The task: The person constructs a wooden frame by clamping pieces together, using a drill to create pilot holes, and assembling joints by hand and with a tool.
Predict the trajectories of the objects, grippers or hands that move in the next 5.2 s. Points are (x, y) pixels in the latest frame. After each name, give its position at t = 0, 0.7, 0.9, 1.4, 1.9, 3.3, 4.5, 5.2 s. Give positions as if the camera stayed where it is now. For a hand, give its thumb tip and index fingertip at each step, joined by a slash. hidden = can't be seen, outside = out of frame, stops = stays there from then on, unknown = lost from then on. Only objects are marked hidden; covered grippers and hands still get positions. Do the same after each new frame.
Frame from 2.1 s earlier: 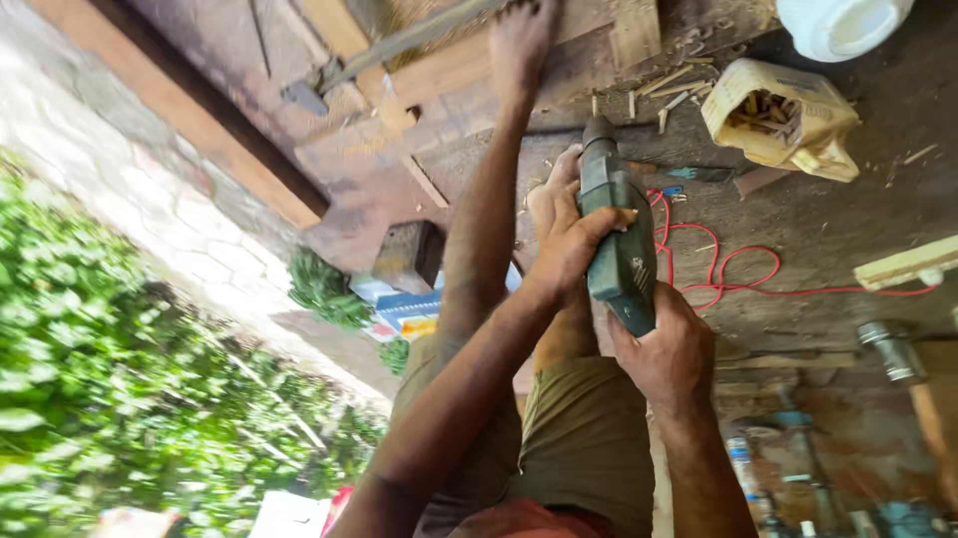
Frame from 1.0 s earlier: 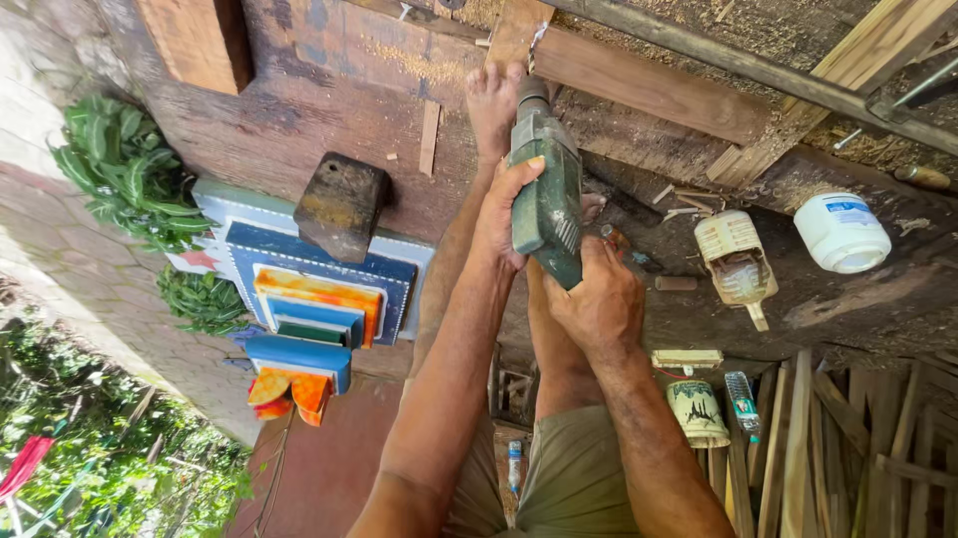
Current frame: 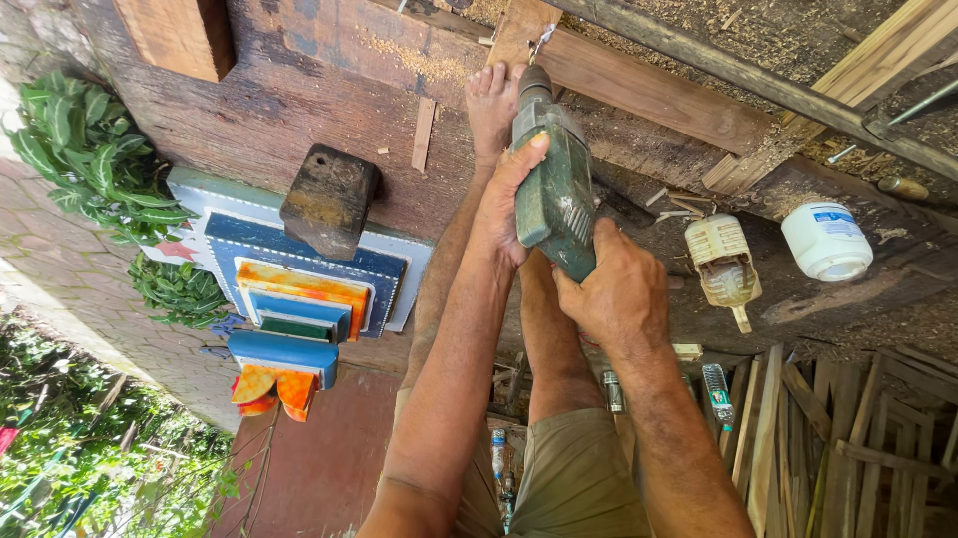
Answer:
green electric drill: (554, 179) (545, 170) (547, 170) (545, 162) (549, 155) (528, 188) (512, 174) (521, 161)
left hand: (535, 144)/(554, 138) (527, 137)/(542, 129) (530, 134)/(545, 128) (527, 126)/(548, 107) (530, 125)/(555, 107) (511, 156)/(531, 144) (492, 141)/(526, 138) (500, 128)/(530, 122)
right hand: (558, 263)/(592, 241) (560, 256)/(591, 222) (563, 253)/(594, 228) (563, 244)/(596, 217) (565, 241)/(597, 216) (546, 280)/(576, 240) (532, 256)/(563, 229) (546, 241)/(574, 214)

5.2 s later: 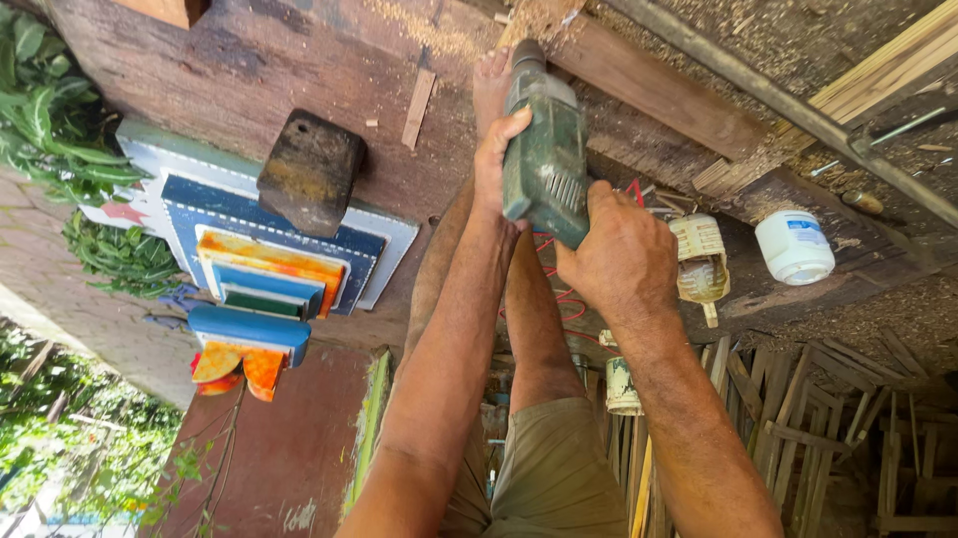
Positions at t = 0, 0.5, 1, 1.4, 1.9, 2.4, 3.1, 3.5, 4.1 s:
green electric drill: (545, 152) (573, 160) (747, 306) (736, 405) (564, 429) (600, 301) (640, 334) (634, 346) (634, 346)
left hand: (522, 115)/(551, 110) (521, 93)/(520, 52) (604, 244)/(618, 189) (685, 330)/(704, 288) unknown
right hand: (563, 237)/(595, 213) (557, 216)/(591, 186) (612, 328)/(628, 252) (656, 392)/(672, 367) (563, 416)/(564, 416) (579, 284)/(577, 302) (620, 257)/(599, 281) (622, 227)/(615, 251) (613, 223)/(605, 246)

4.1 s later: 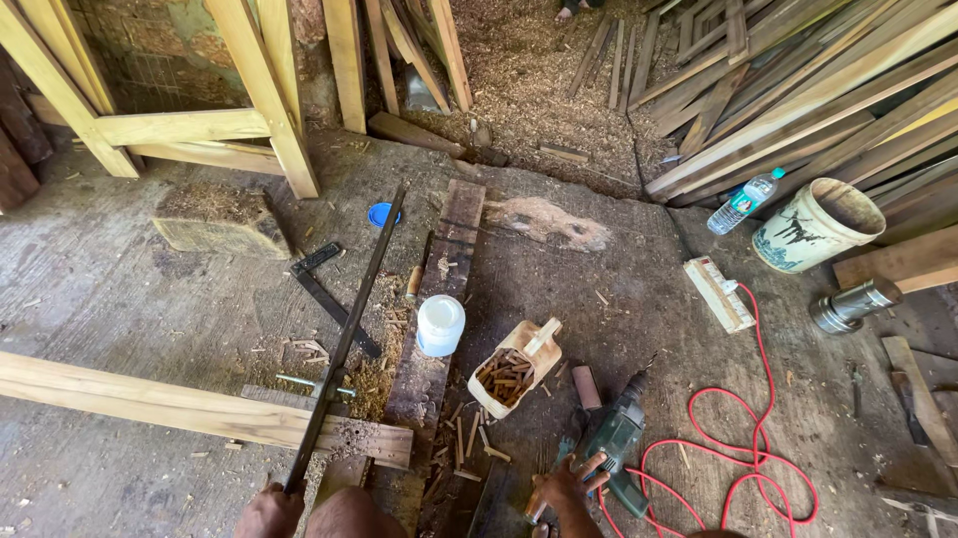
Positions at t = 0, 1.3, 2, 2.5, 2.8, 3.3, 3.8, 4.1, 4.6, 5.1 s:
left hand: (305, 475)/(288, 491) (300, 483)/(287, 504) (306, 481)/(288, 500) (314, 475)/(283, 490) (310, 475)/(287, 498) (313, 472)/(281, 492) (304, 462)/(296, 495) (303, 508)/(289, 488) (290, 467)/(288, 507) (295, 471)/(292, 513)
right hand: (531, 474)/(574, 452) (532, 477)/(568, 455) (514, 487)/(559, 458) (511, 498)/(562, 459) (514, 513)/(561, 458) (511, 509)/(559, 460) (511, 501)/(563, 451) (511, 511)/(561, 480) (522, 436)/(531, 449) (508, 399)/(528, 362)

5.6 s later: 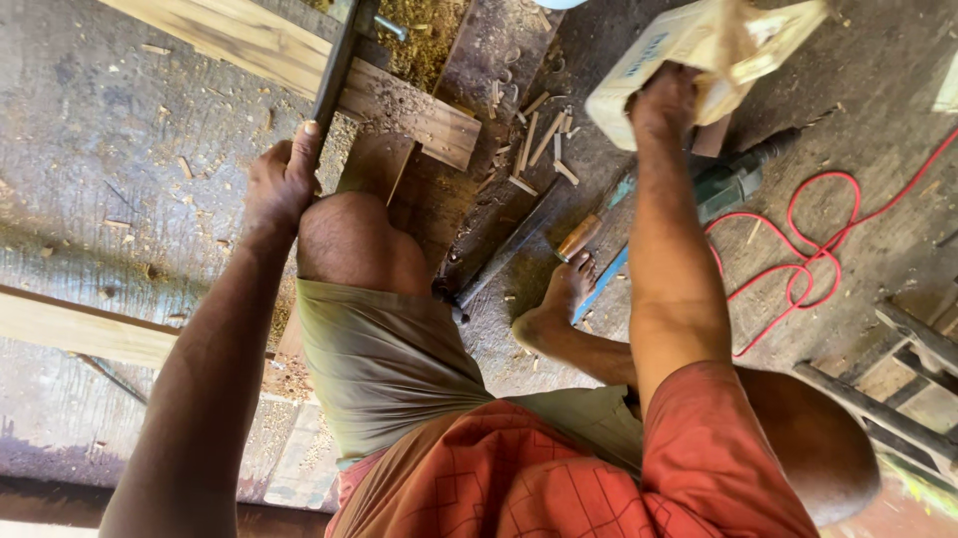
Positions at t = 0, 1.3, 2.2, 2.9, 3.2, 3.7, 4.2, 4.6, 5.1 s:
wood-handled chisel with teal blade: (602, 212) (602, 212) (602, 212) (602, 212) (602, 212) (620, 197) (614, 238) (537, 147) (571, 176)
bunch of wooden dowels: hidden (679, 122) (591, 158) stops
small wooden dowel: hidden hidden hidden hidden (567, 171) (519, 143) (491, 126) (490, 129) (511, 123)
left hand: (314, 124)/(313, 168) (311, 121)/(307, 164) (305, 122)/(307, 157) (300, 117)/(294, 136) (484, 189)/(489, 147) (512, 162)/(519, 167) (492, 154)/(489, 143) (492, 157)/(491, 146) (511, 135)/(524, 143)
right hand: (645, 80)/(676, 63) (711, 141)/(721, 132) (622, 174)/(614, 171) (592, 173)/(600, 171) (568, 180)/(566, 178) (577, 205)/(615, 196) (605, 269)/(603, 282) (558, 193)/(565, 153) (584, 245)/(606, 203)

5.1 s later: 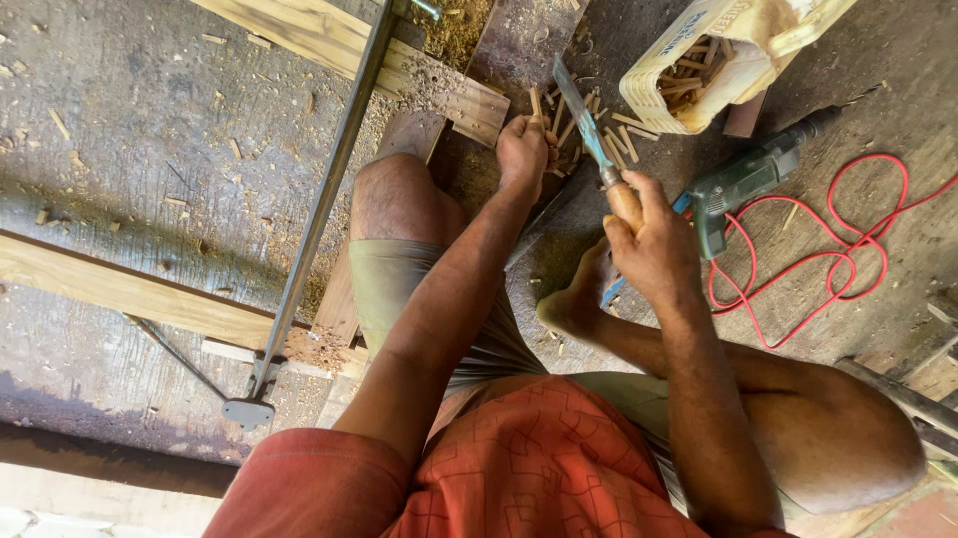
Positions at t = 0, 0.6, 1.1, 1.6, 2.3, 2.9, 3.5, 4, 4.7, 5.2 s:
wood-handled chisel with teal blade: (596, 149) (567, 161) (568, 148) (567, 148) (562, 138) (562, 118) (544, 120) (565, 142) (540, 120) (567, 143)
right hand: (609, 219)/(631, 177) (580, 234)/(599, 180) (583, 219)/(595, 169) (587, 222)/(597, 175) (584, 208)/(590, 160) (590, 188)/(594, 145) (561, 181)/(563, 142) (582, 203)/(597, 156) (556, 185)/(560, 133) (580, 207)/(588, 160)

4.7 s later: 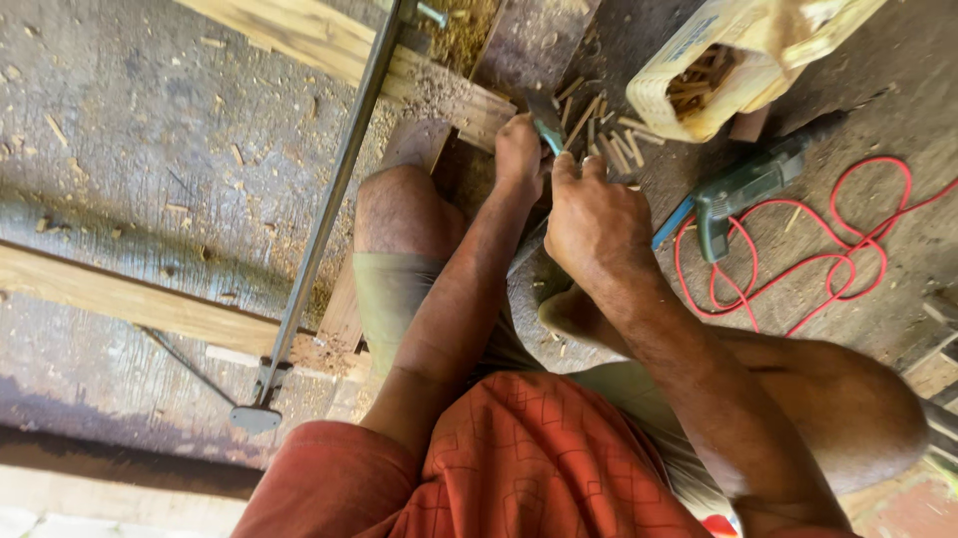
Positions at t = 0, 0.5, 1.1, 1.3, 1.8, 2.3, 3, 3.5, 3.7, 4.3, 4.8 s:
wood-handled chisel with teal blade: (555, 143) (581, 169) (573, 159) (572, 155) (694, 197) (817, 238) (883, 251) (886, 246) (873, 247) (701, 201) (590, 183)
small wooden dowel: (539, 108) (539, 110) (540, 105) (537, 102) (548, 106) (509, 169) hidden hidden hidden hidden hidden
small wooden dowel: hidden hidden hidden hidden hidden hidden (576, 104) (576, 104) (577, 108) (520, 127) (540, 110)
left hand: (530, 119)/(551, 121) (538, 122)/(553, 128) (537, 122)/(552, 123) (533, 120)/(549, 124) (548, 118)/(554, 127) (529, 207)/(511, 205) (585, 137)/(593, 133) (565, 160)/(581, 139) (585, 162)/(600, 139) (536, 149)/(539, 143) (539, 128)/(548, 139)
right hand: (567, 203)/(573, 151) (592, 229)/(602, 182) (585, 224)/(592, 176) (588, 214)/(592, 175) (713, 244)/(724, 194) (828, 294)/(860, 236) (878, 322)/(937, 270) (876, 316)/(936, 261) (870, 316)/(927, 263) (720, 269)/(743, 214) (601, 248)/(612, 201)

